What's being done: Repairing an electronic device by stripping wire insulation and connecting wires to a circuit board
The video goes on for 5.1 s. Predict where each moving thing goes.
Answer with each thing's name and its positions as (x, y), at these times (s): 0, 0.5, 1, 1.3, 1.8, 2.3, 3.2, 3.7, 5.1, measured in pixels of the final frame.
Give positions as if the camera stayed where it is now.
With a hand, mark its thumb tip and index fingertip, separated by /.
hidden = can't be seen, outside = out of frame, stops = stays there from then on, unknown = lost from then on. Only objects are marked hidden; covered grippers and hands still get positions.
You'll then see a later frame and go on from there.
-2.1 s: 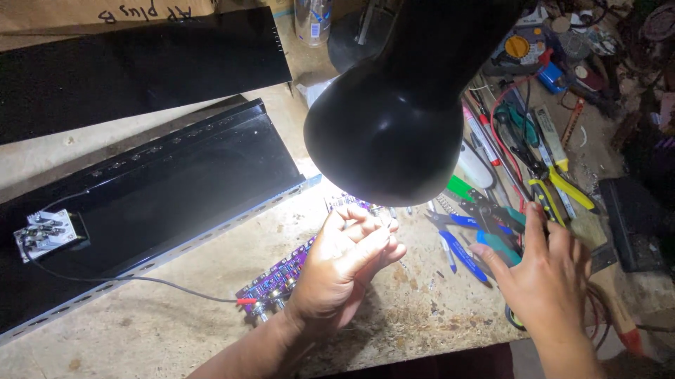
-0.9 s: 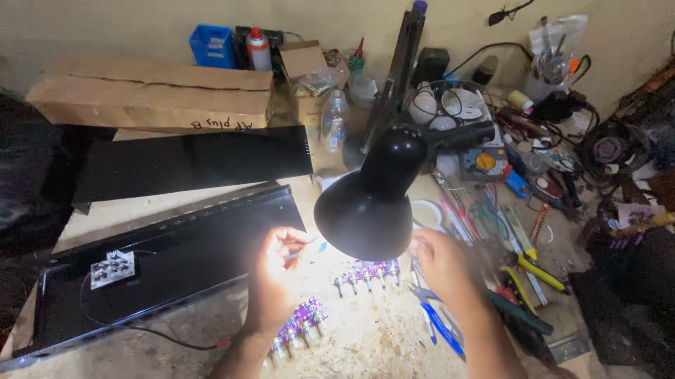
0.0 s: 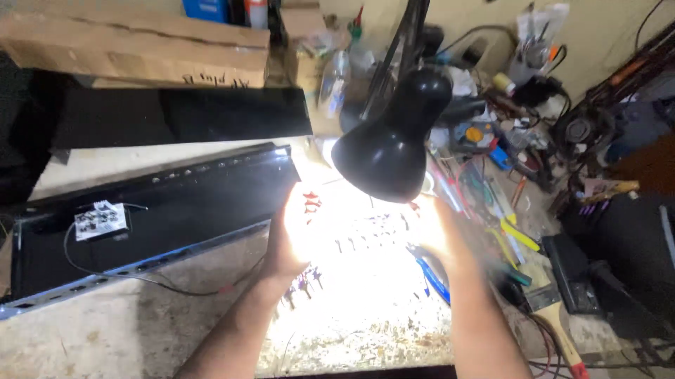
black cable with red band: (226, 290) (223, 290) (222, 289) (222, 288) (207, 295) (198, 286) (192, 286) (207, 283) (229, 247)
left hand: (327, 203)/(321, 195) (302, 199)/(313, 193) (328, 230)/(337, 221) (326, 244)/(343, 224) (310, 211)/(304, 195) (314, 223)/(320, 223) (328, 240)/(328, 241) (325, 254)/(313, 249) (336, 232)/(340, 228)
right hand: (402, 219)/(405, 224) (395, 191)/(398, 193) (397, 201)/(404, 205) (395, 246)/(414, 218) (353, 278)/(350, 278) (344, 247)/(344, 241) (340, 267)/(340, 256) (337, 270)/(339, 266) (351, 257)/(350, 252)

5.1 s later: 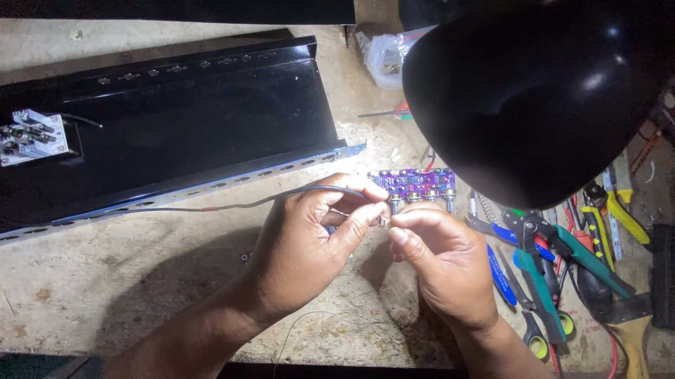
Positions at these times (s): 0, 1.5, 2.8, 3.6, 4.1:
black cable with red band: (209, 210) (197, 221) (187, 270) (203, 279) (203, 261)
left hand: (380, 209)/(387, 203) (383, 212)/(387, 203) (387, 217)/(373, 223) (396, 232)/(392, 224) (393, 222)/(380, 220)
right hand: (394, 234)/(393, 226) (419, 236)/(403, 218) (396, 241)/(392, 240) (406, 235)/(395, 238) (401, 235)/(388, 234)

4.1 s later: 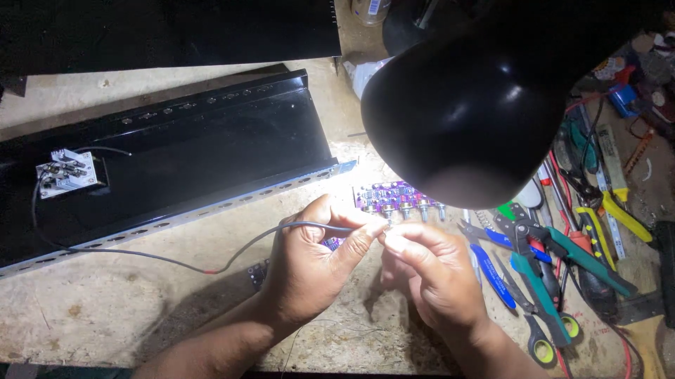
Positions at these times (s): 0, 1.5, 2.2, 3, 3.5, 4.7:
left hand: (379, 229)/(367, 228) (385, 247)/(368, 234) (377, 237)/(359, 230) (376, 231)/(363, 229) (377, 235)/(365, 230) (381, 239)/(370, 235)
right hand: (391, 241)/(380, 242) (390, 244)/(395, 262) (393, 245)/(402, 231) (391, 247)/(393, 228) (384, 249)/(417, 217) (391, 251)/(411, 226)

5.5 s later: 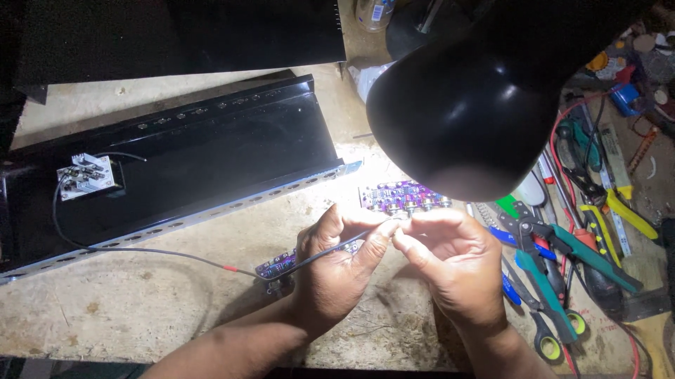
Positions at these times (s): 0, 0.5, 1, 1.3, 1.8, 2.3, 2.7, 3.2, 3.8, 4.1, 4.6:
black cable with red band: (230, 268) (230, 268) (231, 266) (233, 255) (233, 260) (237, 256) (227, 262) (228, 260) (233, 262) (254, 234) (231, 256)
teal-handled wire stripper: (541, 247) (541, 247) (541, 247) (541, 247) (541, 247) (541, 247) (541, 247) (553, 261) (656, 234) outside (603, 153)
left hand: (392, 230)/(379, 222) (389, 234)/(376, 229) (392, 231)/(383, 226) (391, 227)/(390, 216) (394, 230)/(378, 222) (390, 230)/(374, 211) (363, 201)/(355, 194) (356, 193)/(354, 180) (353, 195)/(355, 180) (353, 200)/(351, 173) (361, 202)/(358, 175)
right hand: (397, 241)/(415, 220) (399, 247)/(419, 224) (396, 239)/(415, 223) (400, 236)/(420, 221) (400, 240)/(428, 209) (393, 238)/(418, 214) (542, 244)/(556, 223) (553, 244)/(558, 233) (674, 241)/outside outside (598, 140)/(600, 119)

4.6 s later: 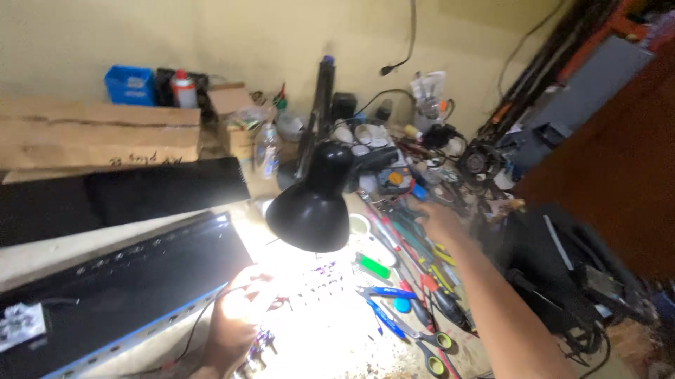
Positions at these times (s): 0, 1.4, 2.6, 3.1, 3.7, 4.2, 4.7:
black cable with red band: (169, 367) (167, 361) (172, 347) (167, 348) (171, 347) stops
metal tweezers: hidden (367, 270) (309, 291) (305, 287) (303, 288) (306, 289) (312, 285)
left hand: (277, 289)/(272, 271) (296, 296)/(284, 284) (290, 288)/(284, 284) (293, 288)/(289, 283) (293, 289)/(291, 285) (295, 292)/(295, 284) (301, 297)/(294, 287)
right hand: (417, 220)/(414, 208) (370, 276)/(367, 269) (312, 299)/(308, 286) (308, 295)/(305, 281) (307, 294)/(303, 283) (310, 299)/(303, 288) (316, 292)/(310, 282)

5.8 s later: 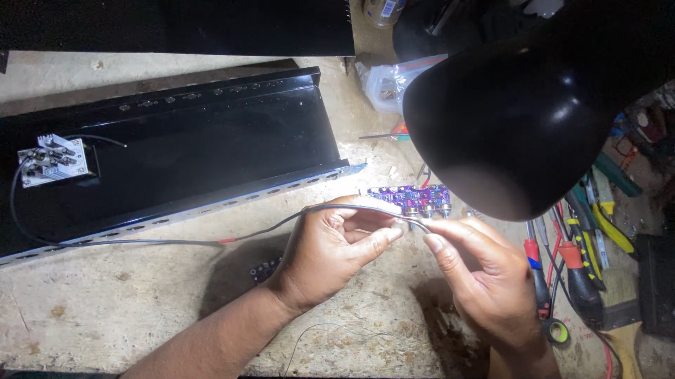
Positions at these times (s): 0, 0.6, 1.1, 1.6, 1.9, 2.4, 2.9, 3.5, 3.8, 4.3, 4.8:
left hand: (402, 233)/(400, 220) (400, 235)/(393, 228) (405, 240)/(398, 229) (401, 239)/(400, 227) (406, 247)/(402, 224) (406, 243)/(396, 221) (405, 241)/(402, 225) (400, 235)/(397, 226) (394, 234)/(399, 236) (396, 236)/(386, 231) (399, 226)/(398, 218)
right hand: (430, 243)/(425, 224) (431, 245)/(425, 228) (434, 248)/(425, 233) (433, 247)/(422, 231) (431, 241)/(422, 226) (431, 244)/(422, 230) (436, 248)/(427, 233) (432, 248)/(426, 228) (427, 253)/(421, 233) (429, 245)/(422, 227) (444, 241)/(434, 223)

